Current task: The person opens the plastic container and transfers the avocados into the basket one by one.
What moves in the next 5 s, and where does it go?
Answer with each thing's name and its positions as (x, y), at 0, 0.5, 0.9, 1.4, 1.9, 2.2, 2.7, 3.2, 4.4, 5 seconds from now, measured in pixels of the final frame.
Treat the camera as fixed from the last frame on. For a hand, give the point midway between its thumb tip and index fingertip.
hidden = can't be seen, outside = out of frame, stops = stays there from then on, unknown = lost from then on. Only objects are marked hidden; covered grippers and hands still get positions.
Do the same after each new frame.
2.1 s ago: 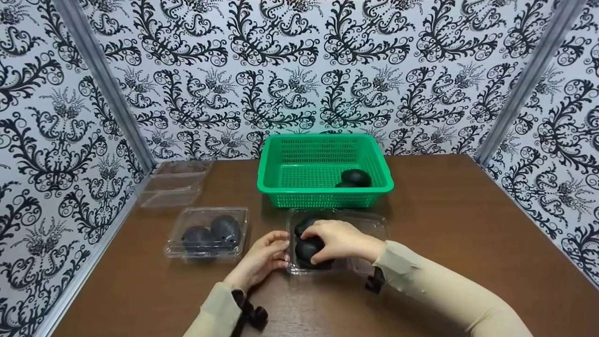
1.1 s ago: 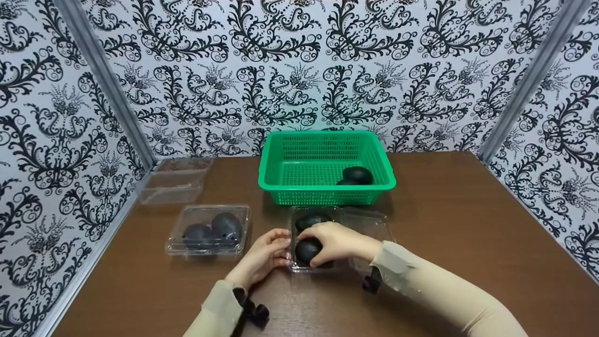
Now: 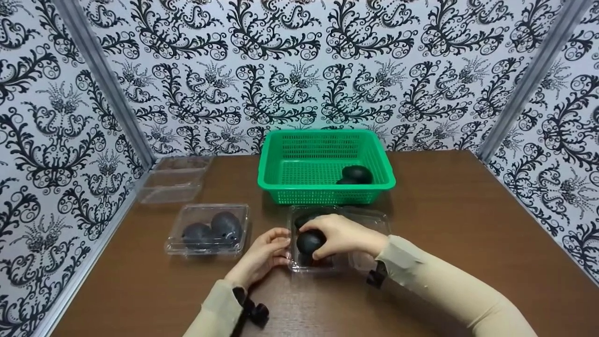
dark avocado: (312, 242) (312, 239) (314, 237) (323, 230) (326, 227) (326, 224) (323, 214) (323, 204) (326, 182) (321, 172)
right hand: (309, 246) (310, 241) (311, 239) (319, 232) (322, 230) (322, 226) (318, 217) (320, 206) (321, 183) (318, 173)

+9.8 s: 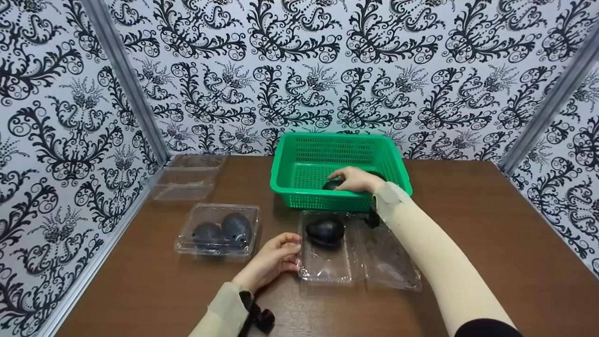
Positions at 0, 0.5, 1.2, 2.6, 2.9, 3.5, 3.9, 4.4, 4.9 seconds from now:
right hand: (332, 187) (334, 190) (339, 187) (327, 237) (326, 239) (323, 243) (324, 243) (327, 239) (331, 227)

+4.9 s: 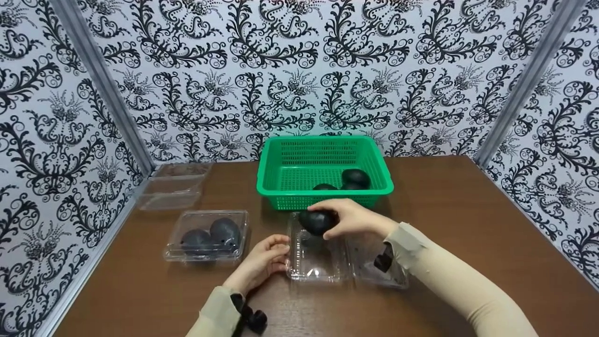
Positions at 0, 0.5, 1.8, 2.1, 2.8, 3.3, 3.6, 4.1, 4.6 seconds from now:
dark avocado: (317, 221) (320, 211) (315, 188) (313, 182) (311, 173) (309, 168) (308, 167) (308, 168) (310, 174)
right hand: (318, 225) (320, 215) (316, 192) (314, 186) (312, 175) (310, 170) (307, 169) (306, 170) (308, 175)

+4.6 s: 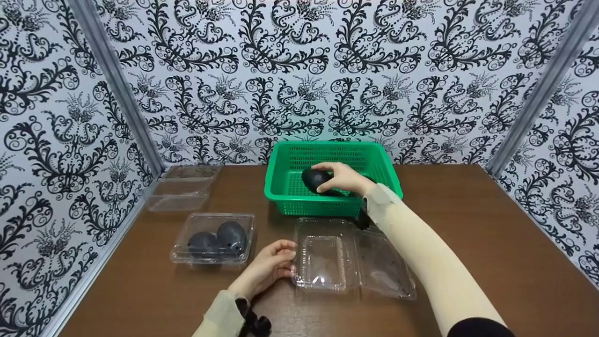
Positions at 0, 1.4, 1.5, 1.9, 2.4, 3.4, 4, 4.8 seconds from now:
dark avocado: (317, 180) (309, 187) (310, 187) (308, 189) (307, 191) (302, 194) stops
right hand: (316, 181) (307, 188) (306, 188) (304, 191) (304, 192) (314, 188) (338, 200) (350, 253)

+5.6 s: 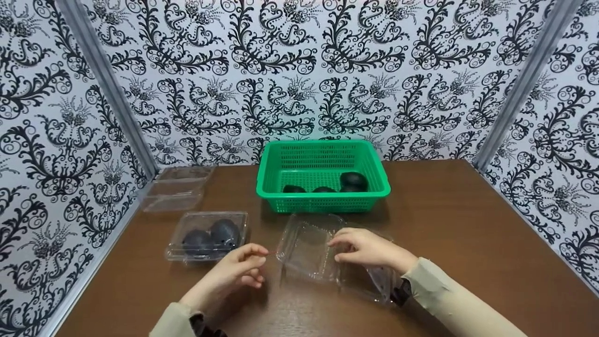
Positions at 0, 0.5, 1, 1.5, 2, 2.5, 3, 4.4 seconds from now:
clear plastic clamshell container: (337, 256) (336, 257) (337, 257) (338, 255) (354, 251) (384, 249) (416, 245) (456, 228)
left hand: (268, 260) (220, 250) (170, 225) (167, 229) (181, 232) stops
right hand: (333, 255) (331, 259) (332, 262) (335, 260) (350, 259) (380, 257) (413, 252) (452, 219)

